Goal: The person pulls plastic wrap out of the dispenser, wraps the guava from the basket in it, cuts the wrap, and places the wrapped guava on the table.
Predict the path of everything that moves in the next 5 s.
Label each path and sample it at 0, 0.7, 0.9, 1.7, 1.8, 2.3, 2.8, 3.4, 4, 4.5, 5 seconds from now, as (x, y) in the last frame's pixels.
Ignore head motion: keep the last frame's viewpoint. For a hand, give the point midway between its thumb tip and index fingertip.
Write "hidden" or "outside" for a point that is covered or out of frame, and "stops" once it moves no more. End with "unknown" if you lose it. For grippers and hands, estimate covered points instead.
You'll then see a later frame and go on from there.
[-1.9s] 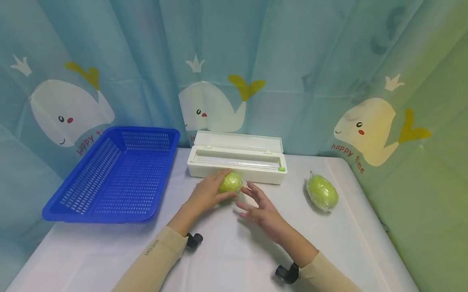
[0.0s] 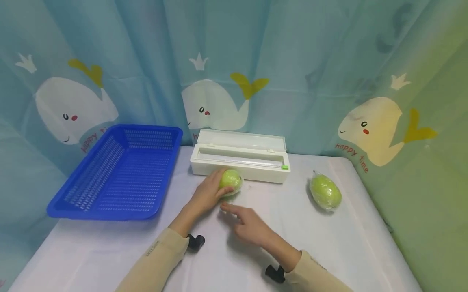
plastic-wrapped green guava: (229, 182) (231, 183) (231, 184) (231, 194) (232, 196) (241, 206) (242, 206) (244, 203) (247, 200) (246, 199) (242, 210)
left hand: (231, 178) (233, 180) (233, 181) (216, 170) (214, 171) (219, 194) (220, 204) (221, 194) (223, 197) (233, 197) (234, 189)
right hand: (230, 213) (234, 206) (236, 203) (235, 194) (237, 197) (246, 210) (248, 210) (249, 208) (251, 206) (249, 205) (243, 223)

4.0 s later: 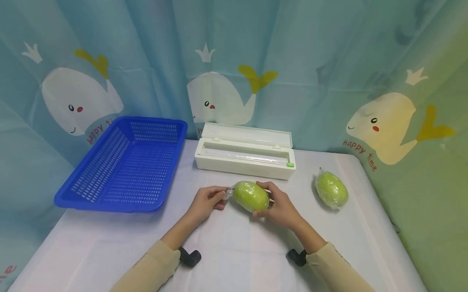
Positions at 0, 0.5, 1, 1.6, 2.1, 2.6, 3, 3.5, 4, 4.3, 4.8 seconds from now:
plastic-wrapped green guava: (251, 196) (249, 195) (246, 206) (244, 211) (243, 215) (245, 219) (242, 216) (241, 217) (256, 212) (270, 207) (294, 200)
left hand: (227, 193) (236, 193) (238, 185) (240, 189) (242, 189) (247, 191) (243, 191) (242, 191) (238, 198) (255, 201) (280, 197)
right hand: (254, 202) (253, 201) (247, 219) (246, 208) (239, 213) (241, 217) (242, 215) (242, 218) (258, 209) (275, 202) (301, 198)

